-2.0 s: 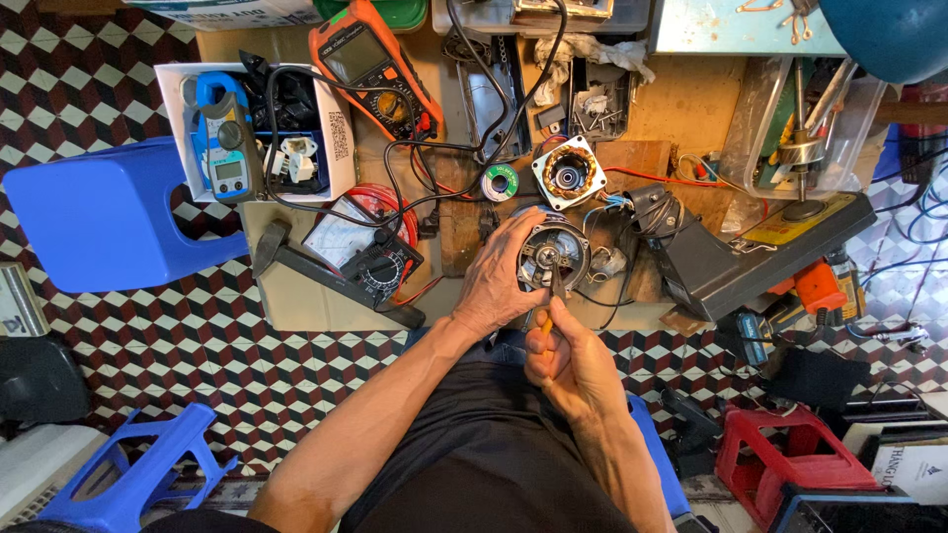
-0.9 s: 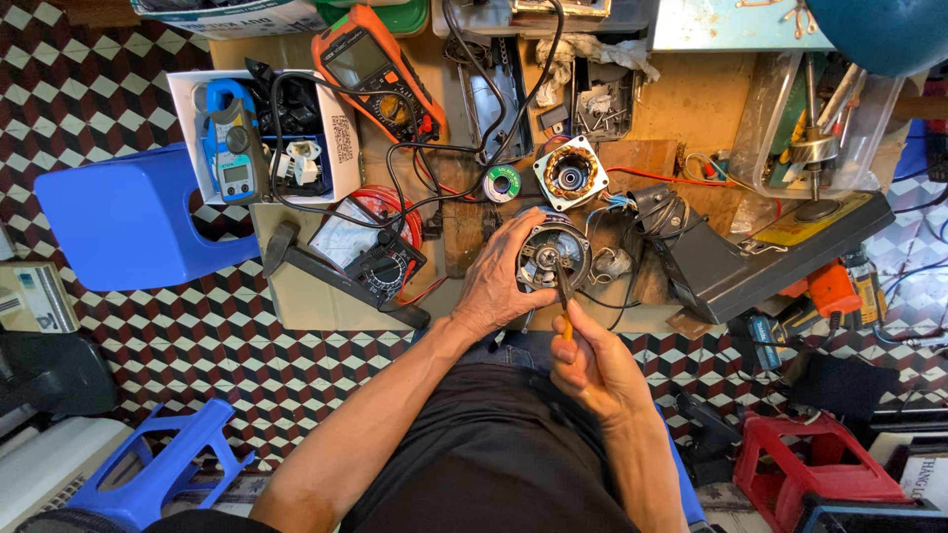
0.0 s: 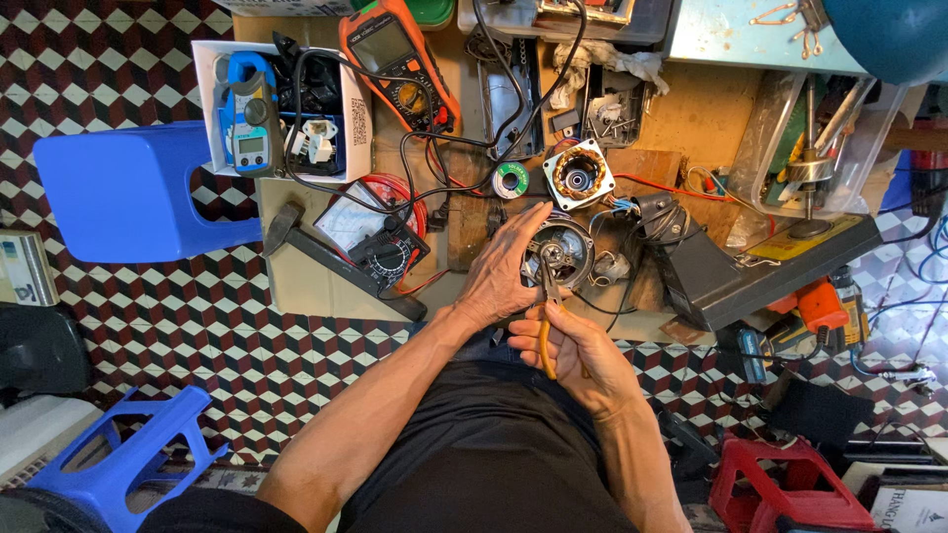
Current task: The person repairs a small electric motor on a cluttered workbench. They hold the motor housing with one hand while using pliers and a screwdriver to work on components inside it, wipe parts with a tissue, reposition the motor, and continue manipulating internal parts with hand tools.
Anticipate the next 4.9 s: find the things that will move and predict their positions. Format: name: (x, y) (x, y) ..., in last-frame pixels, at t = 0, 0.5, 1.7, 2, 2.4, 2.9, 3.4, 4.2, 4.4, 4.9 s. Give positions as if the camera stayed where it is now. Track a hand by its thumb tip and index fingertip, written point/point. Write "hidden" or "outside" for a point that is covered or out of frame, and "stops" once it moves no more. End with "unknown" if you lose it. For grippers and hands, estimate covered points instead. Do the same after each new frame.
yellow-handled long-nose pliers: (550, 301) (553, 298) (535, 290) (552, 298) (601, 276) (608, 259) (611, 251) (610, 249) (608, 242) (611, 236)
left hand: (564, 294)/(544, 207) (560, 291)/(546, 208) (554, 286)/(548, 211) (570, 297)/(552, 212) (573, 292)/(555, 203) (590, 279)/(526, 211) stops
right hand: (555, 302)/(531, 311) (559, 301)/(536, 311) (523, 286)/(506, 303) (542, 310)/(527, 322) (601, 294)/(610, 313) (608, 267)/(621, 290) (612, 261)/(630, 280) (612, 258)/(652, 279) (614, 250)/(649, 267) (621, 240)/(651, 257)

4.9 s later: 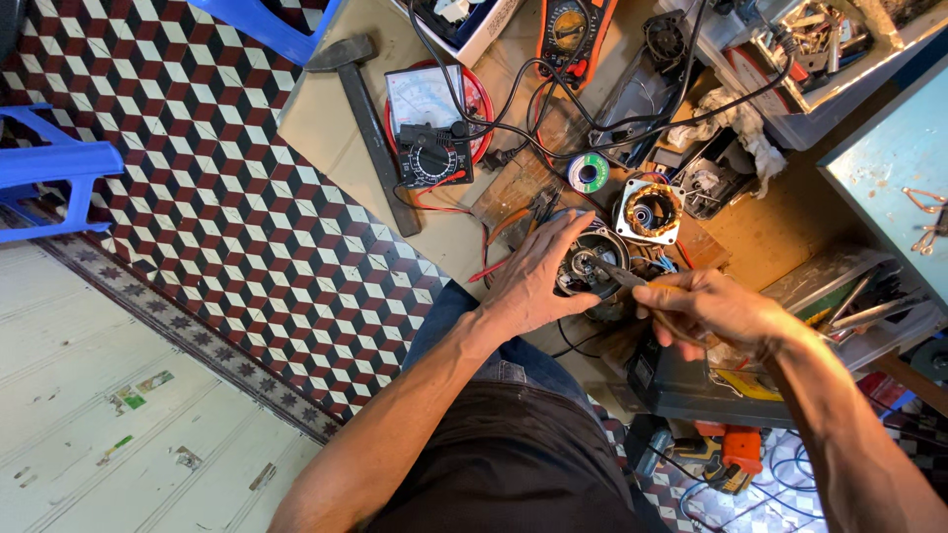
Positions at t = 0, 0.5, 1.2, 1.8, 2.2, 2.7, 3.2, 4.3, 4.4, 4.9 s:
yellow-handled long-nose pliers: (633, 283) (629, 289) (628, 287) (603, 303) (604, 301) (604, 299) (593, 305) (603, 308) (608, 305) (615, 304)
right hand: (640, 292)/(652, 323) (628, 292)/(648, 340) (632, 295)/(625, 316) (607, 309)/(595, 333) (612, 310)/(596, 330) (612, 308)/(598, 328) (594, 308)/(587, 331) (604, 321)/(590, 343) (611, 318)/(597, 340) (625, 317)/(612, 337)

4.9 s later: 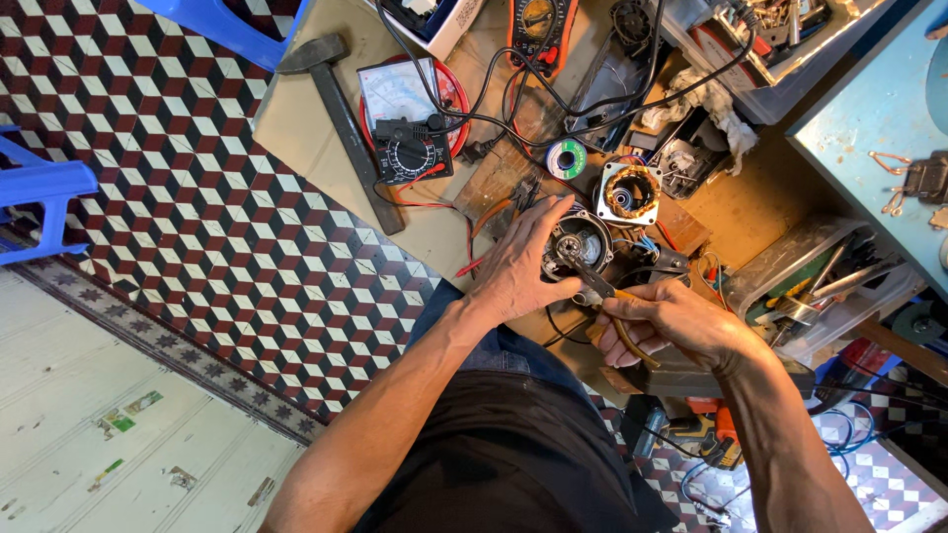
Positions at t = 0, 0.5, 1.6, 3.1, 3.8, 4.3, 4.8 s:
right hand: (612, 299)/(600, 320) (615, 290)/(620, 317) (588, 309)/(605, 309) (591, 302)/(611, 337) (602, 296)/(618, 331) (606, 298)/(624, 335) (598, 285)/(619, 320)

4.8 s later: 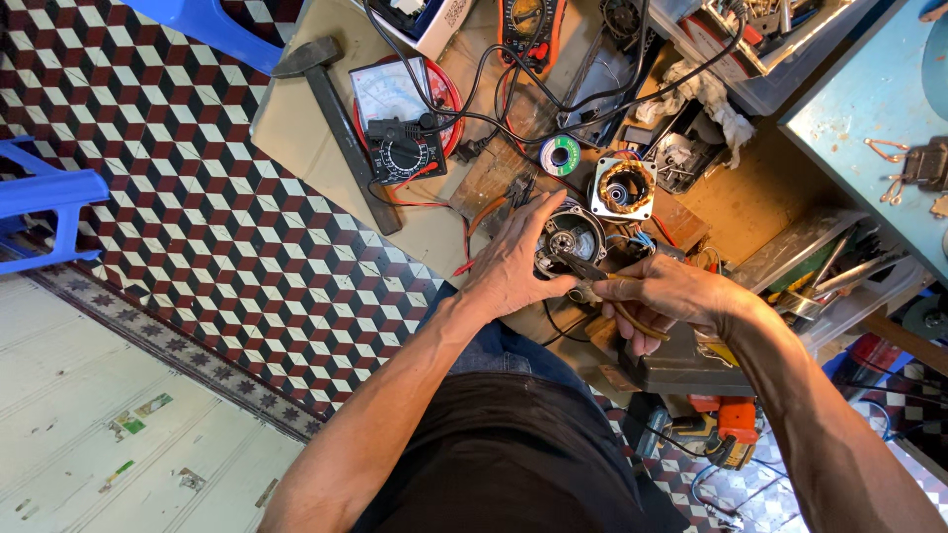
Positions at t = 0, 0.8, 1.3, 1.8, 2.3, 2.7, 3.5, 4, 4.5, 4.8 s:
yellow-handled long-nose pliers: (598, 277) (599, 275) (593, 290) (590, 291) (586, 290) (584, 286) (588, 287) (578, 309) (562, 315) (586, 308)
small metal clip: hidden hidden hidden hidden hidden hidden hidden hidden (567, 238) (557, 216)
left hand: (570, 283)/(559, 191) (570, 285)/(557, 193) (568, 285)/(555, 192) (571, 284)/(557, 190) (569, 282)/(559, 188) (569, 282)/(559, 188) (564, 278)/(556, 180) (561, 257)/(595, 209) (568, 224)/(585, 215) (552, 206)/(567, 205)
right hand: (594, 281)/(616, 317) (597, 283)/(630, 319) (585, 297)/(620, 341) (591, 302)/(588, 333) (581, 295)/(577, 326) (580, 285)/(574, 311) (582, 292)/(568, 320) (568, 319)/(542, 327) (554, 330)/(525, 318) (577, 316)/(553, 304)

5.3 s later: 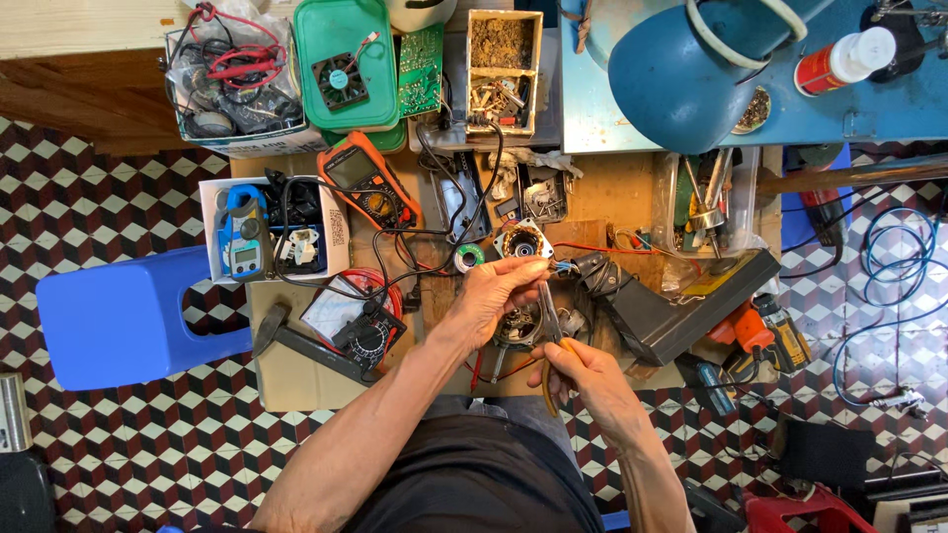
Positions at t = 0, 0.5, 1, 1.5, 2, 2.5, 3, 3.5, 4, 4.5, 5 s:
yellow-handled long-nose pliers: (554, 332) (586, 348) (568, 355) (528, 363) (514, 349) (530, 342) (529, 344) (536, 364) (541, 374) (550, 351) (565, 364)
small metal clip: (550, 264) (549, 185) hidden hidden hidden hidden hidden hidden hidden hidden hidden
left hand: (536, 264)/(544, 261) (545, 182)/(533, 196) (517, 194)/(514, 199) (502, 361)/(501, 282) (504, 351)/(502, 278) (506, 353)/(503, 278) (506, 351)/(503, 276) (506, 349)/(500, 277) (490, 302)/(513, 301) (550, 226)/(547, 225) (503, 212)/(510, 193)
right hand: (552, 346)/(535, 358) (582, 359)/(560, 367) (566, 369)/(547, 379) (527, 372)/(510, 386) (515, 358)/(502, 375) (533, 340)/(520, 362) (528, 346)/(526, 371) (534, 371)/(528, 399) (542, 388)/(534, 415) (549, 363)/(531, 377) (564, 378)/(553, 397)

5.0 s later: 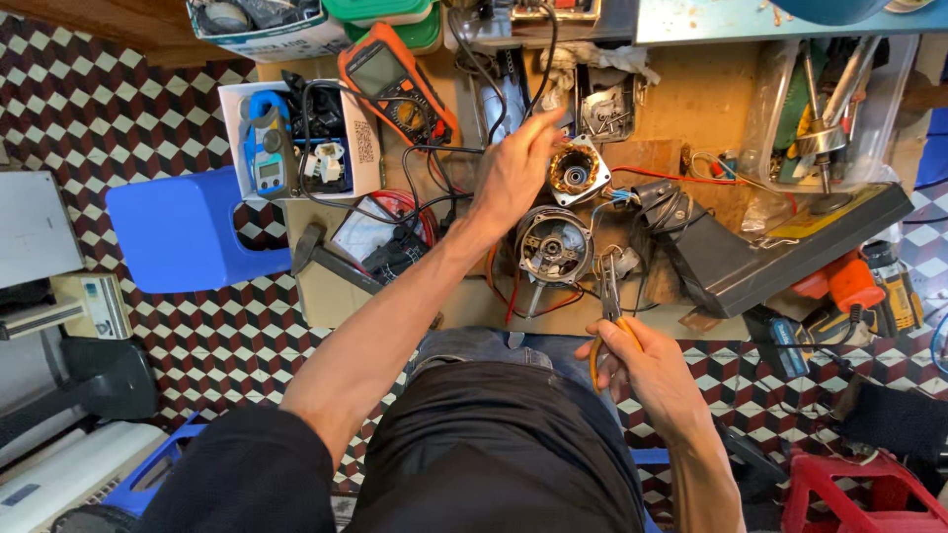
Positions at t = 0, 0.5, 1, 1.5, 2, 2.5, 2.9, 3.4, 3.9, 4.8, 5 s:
yellow-handled long-nose pliers: (610, 308) (576, 286) (585, 289) (599, 282) (598, 276) (600, 274) (597, 273) (592, 280) (596, 270) (610, 233) (610, 228)
left hand: (552, 126)/(563, 103) (550, 294)/(531, 210) (569, 285)/(544, 194) (571, 284)/(540, 196) (577, 281)/(545, 193) (577, 281)/(546, 194) (577, 284)/(546, 195) (570, 283)/(549, 202) (564, 292)/(551, 201) (593, 269)/(526, 212) (594, 268)/(527, 212)
right hand: (607, 323)/(593, 342) (576, 298)/(561, 316) (580, 299)/(564, 312) (606, 302)/(613, 294) (617, 299)/(620, 293) (617, 301)/(621, 294) (607, 298)/(617, 292) (591, 297)/(597, 302) (595, 284)/(603, 309) (620, 239)/(644, 253) (613, 230)/(653, 246)

